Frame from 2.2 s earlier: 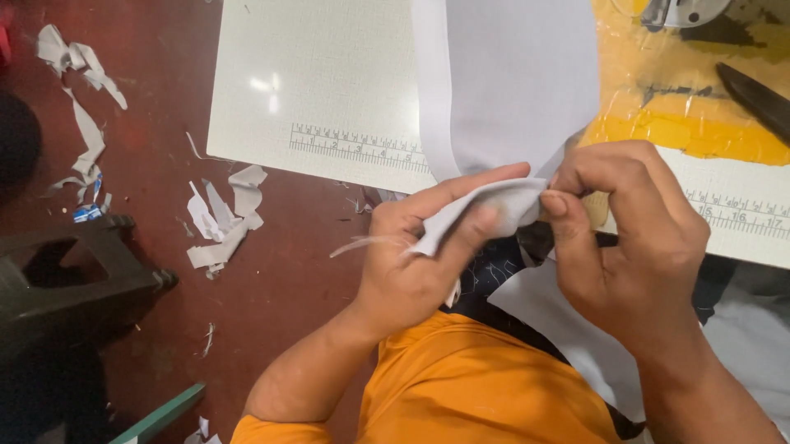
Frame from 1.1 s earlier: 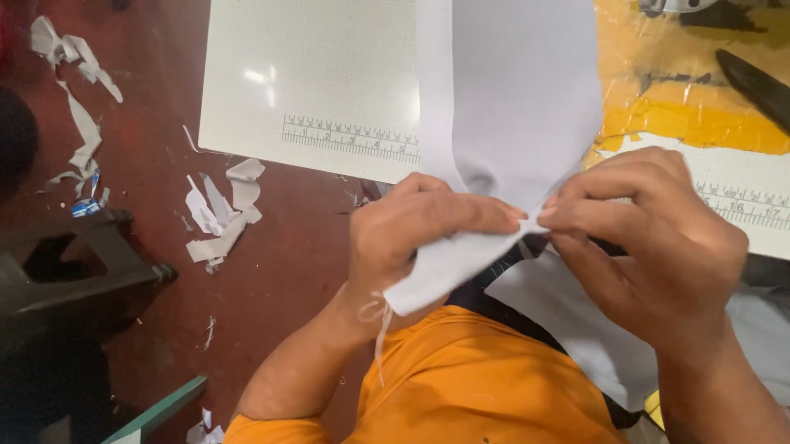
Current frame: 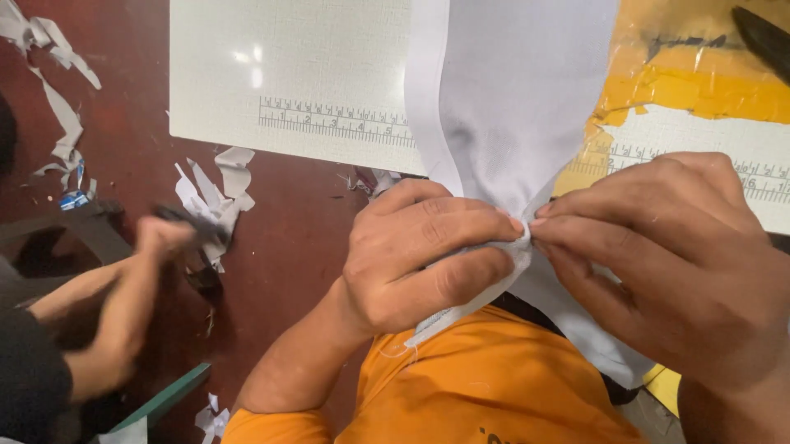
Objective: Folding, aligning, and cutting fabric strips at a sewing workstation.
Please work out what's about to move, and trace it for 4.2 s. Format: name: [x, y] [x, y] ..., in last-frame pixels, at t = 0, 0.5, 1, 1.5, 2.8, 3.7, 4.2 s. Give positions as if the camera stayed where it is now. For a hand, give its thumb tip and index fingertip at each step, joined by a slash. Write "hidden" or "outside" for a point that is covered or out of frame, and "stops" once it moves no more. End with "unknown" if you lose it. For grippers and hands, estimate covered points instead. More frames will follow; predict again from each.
grey fabric strip with white edge: [504, 142] [501, 148] [498, 152] [511, 111] [508, 94] [526, 103] [513, 101]
left hand: [505, 246]/[496, 257] [496, 250]/[491, 260] [488, 253]/[497, 257] [510, 265]/[526, 243] [479, 199]/[488, 187] [478, 193]/[494, 178] [544, 272]/[534, 233]
right hand: [552, 229]/[538, 227] [548, 228]/[538, 230] [572, 251]/[574, 226] [549, 247]/[567, 247] [524, 217]/[518, 217] [561, 199]/[564, 196] [560, 217]/[566, 227]

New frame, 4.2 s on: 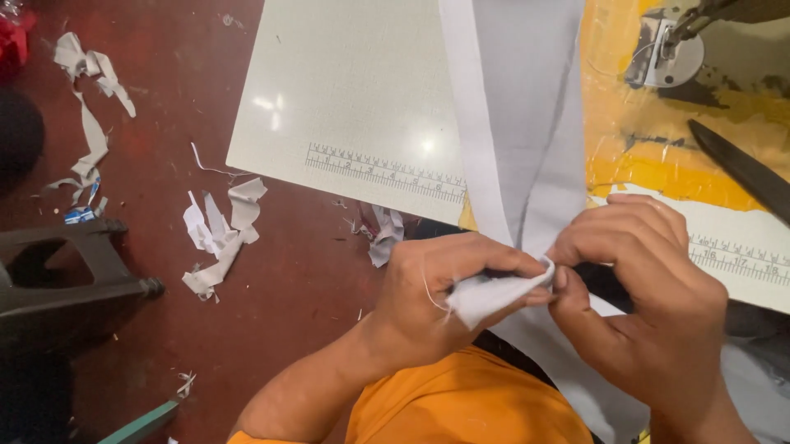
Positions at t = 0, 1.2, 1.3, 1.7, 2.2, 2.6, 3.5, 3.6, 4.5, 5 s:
grey fabric strip with white edge: [525, 166] [512, 217] [517, 217] [528, 200] [536, 202] [544, 208] [538, 195] [538, 193] [534, 210] [532, 206]
left hand: [545, 301]/[537, 269] [504, 361]/[498, 349] [501, 333]/[501, 322] [498, 256]/[508, 254] [521, 284]/[510, 293] [529, 291]/[517, 301] [532, 284]/[516, 307] [537, 288]/[520, 314] [528, 304]/[489, 316] [515, 291]/[517, 273]
right hand: [559, 259]/[563, 268] [621, 283]/[645, 274] [617, 303]/[606, 297] [541, 282]/[548, 282] [574, 278]/[566, 271] [557, 293]/[560, 296] [570, 315]/[567, 309] [558, 307]/[554, 302] [564, 341]/[557, 340] [545, 287]/[539, 276]

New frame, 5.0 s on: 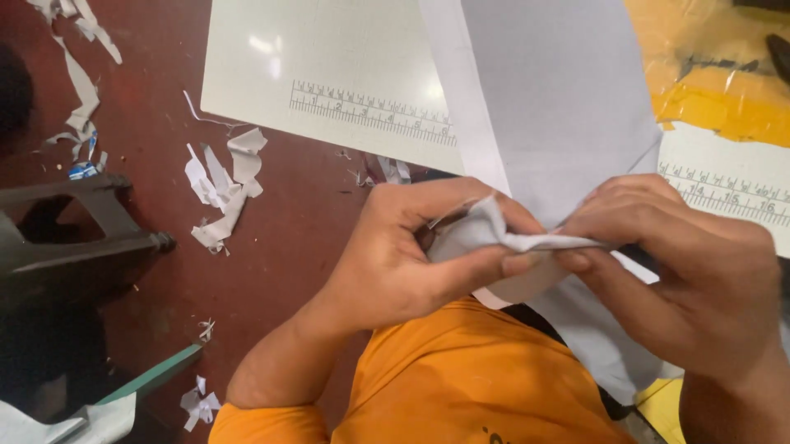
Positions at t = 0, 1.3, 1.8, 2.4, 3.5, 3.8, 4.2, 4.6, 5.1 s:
grey fabric strip with white edge: [558, 154] [561, 140] [536, 140] [543, 146] [552, 148] [538, 128] [549, 158] [567, 179] [589, 185]
left hand: [532, 259]/[535, 237] [545, 245]/[557, 236] [506, 273]/[513, 276] [528, 230]/[531, 218] [543, 235]/[526, 276] [507, 238]/[505, 278] [485, 240]/[493, 293] [542, 318]/[530, 356] [575, 341]/[566, 379]
right hand: [567, 252]/[560, 238] [630, 286]/[611, 275] [567, 292]/[548, 300] [542, 239]/[558, 239] [558, 256]/[576, 260] [579, 266]/[579, 276] [614, 305]/[604, 312] [610, 311]/[611, 324] [656, 357]/[653, 375]

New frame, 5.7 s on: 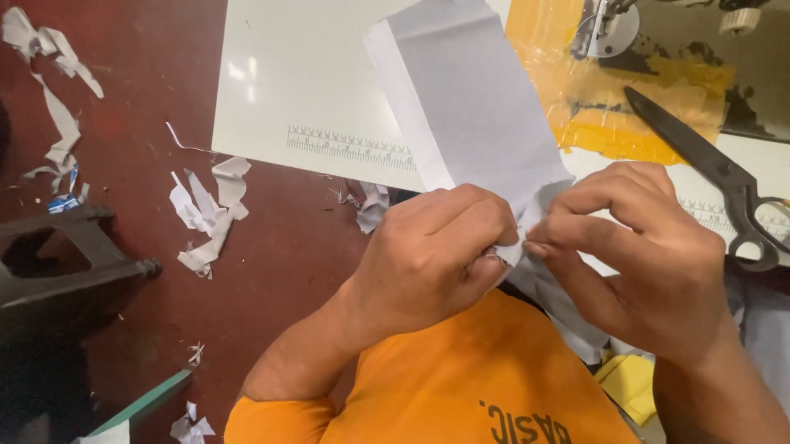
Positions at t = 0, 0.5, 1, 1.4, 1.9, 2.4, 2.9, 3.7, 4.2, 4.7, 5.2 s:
grey fabric strip with white edge: [484, 142] [473, 114] [480, 126] [484, 122] [479, 123] [478, 112] [478, 105] [490, 94] [505, 91] [517, 91] [515, 93]
large black scissors: [723, 173] [723, 173] [723, 173] [723, 173] [723, 173] [723, 173] [723, 173] [710, 132] [568, 230] [569, 225] [559, 226]
left hand: [476, 240]/[496, 242] [491, 200]/[485, 206] [490, 178]/[490, 175] [475, 158]/[481, 181] [473, 174]/[493, 162] [499, 165]/[500, 169] [498, 159]/[491, 175] [521, 177]/[515, 174] [531, 183]/[531, 183] [537, 188]/[532, 185] [539, 197]/[531, 193]
right hand: [535, 230]/[540, 240] [546, 204]/[550, 222] [541, 187]/[549, 165] [528, 172]/[525, 172] [480, 207]/[517, 161] [545, 173]/[537, 160] [564, 191]/[542, 192] [714, 138]/[713, 126] [576, 210]/[577, 197] [568, 224]/[579, 194] [565, 224]/[576, 202]

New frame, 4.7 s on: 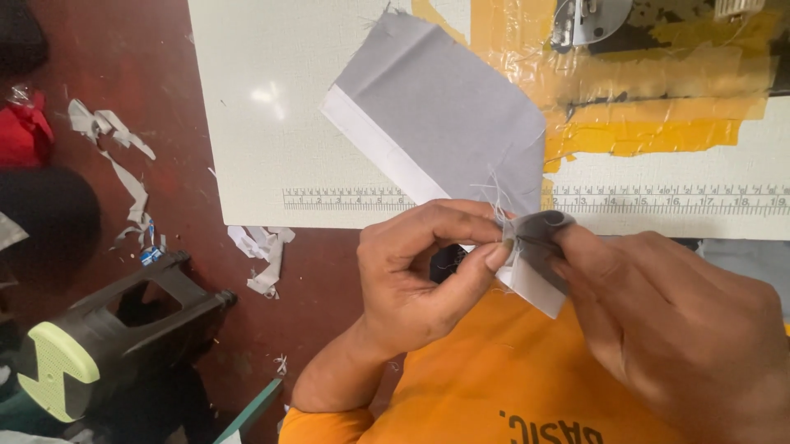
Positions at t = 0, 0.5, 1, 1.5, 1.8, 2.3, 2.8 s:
large black scissors: [562, 259] [552, 260] [548, 256] [545, 254] [551, 251] [548, 262] [551, 254]
left hand: [501, 245]/[497, 240] [506, 252]/[499, 247] [502, 251]/[498, 245] [504, 246]/[500, 240] [500, 250]/[499, 252] [509, 259]/[505, 256] [512, 260]/[519, 266]
right hand: [561, 256]/[565, 226] [560, 253]/[563, 235] [556, 253]/[563, 234] [562, 250]/[555, 229] [574, 255]/[567, 238] stops

